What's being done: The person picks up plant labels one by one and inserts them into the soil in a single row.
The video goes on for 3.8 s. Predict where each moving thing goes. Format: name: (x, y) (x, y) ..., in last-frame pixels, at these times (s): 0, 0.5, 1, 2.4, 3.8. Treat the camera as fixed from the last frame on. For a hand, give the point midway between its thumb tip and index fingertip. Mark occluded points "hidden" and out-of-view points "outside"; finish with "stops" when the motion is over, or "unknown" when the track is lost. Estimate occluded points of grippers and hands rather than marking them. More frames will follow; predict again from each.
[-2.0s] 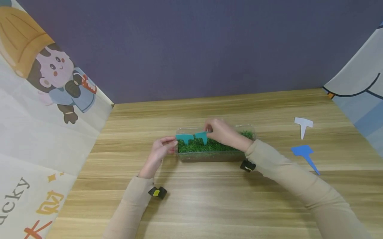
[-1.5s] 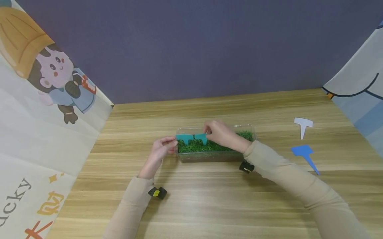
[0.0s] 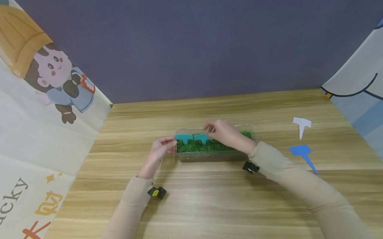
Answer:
right hand: (207, 133) (219, 130) (235, 127) (277, 131) (301, 143)

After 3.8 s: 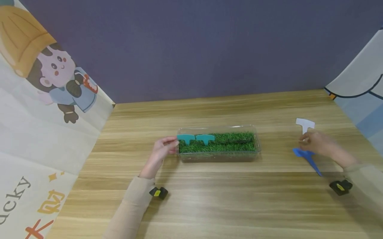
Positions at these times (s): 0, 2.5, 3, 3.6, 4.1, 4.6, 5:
blue T-shaped plant label: (306, 155) hidden hidden (299, 146) (291, 139) (286, 131) (281, 127)

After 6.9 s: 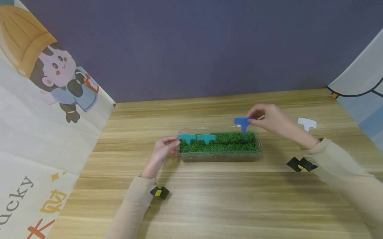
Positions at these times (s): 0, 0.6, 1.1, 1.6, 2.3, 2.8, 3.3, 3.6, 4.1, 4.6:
blue T-shaped plant label: (245, 123) (236, 127) (230, 130) (228, 132) (227, 135) (226, 136) stops
right hand: (250, 120) (242, 125) (235, 128) (232, 130) (232, 133) (231, 135) (232, 136) stops

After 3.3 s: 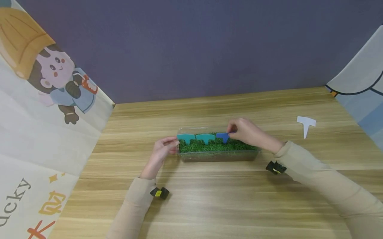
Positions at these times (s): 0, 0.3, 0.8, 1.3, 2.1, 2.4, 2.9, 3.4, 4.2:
right hand: (230, 136) (230, 136) (230, 138) (230, 138) (230, 137) (236, 134) (254, 125) (271, 121) (292, 116)

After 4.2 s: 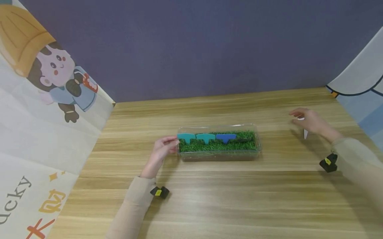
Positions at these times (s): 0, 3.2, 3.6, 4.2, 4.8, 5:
white T-shaped plant label: (306, 131) hidden (304, 119) (289, 114) (276, 110) (271, 109)

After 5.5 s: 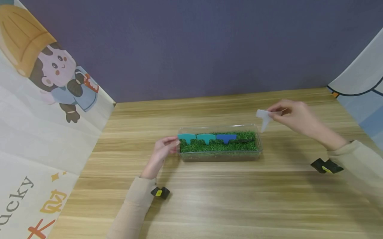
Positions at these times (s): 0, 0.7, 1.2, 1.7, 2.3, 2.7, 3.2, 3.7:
white T-shaped plant label: (266, 118) (255, 127) (251, 131) (249, 134) (247, 136) (247, 136) (246, 137) hidden
right hand: (272, 114) (261, 124) (256, 130) (255, 133) (253, 135) stops

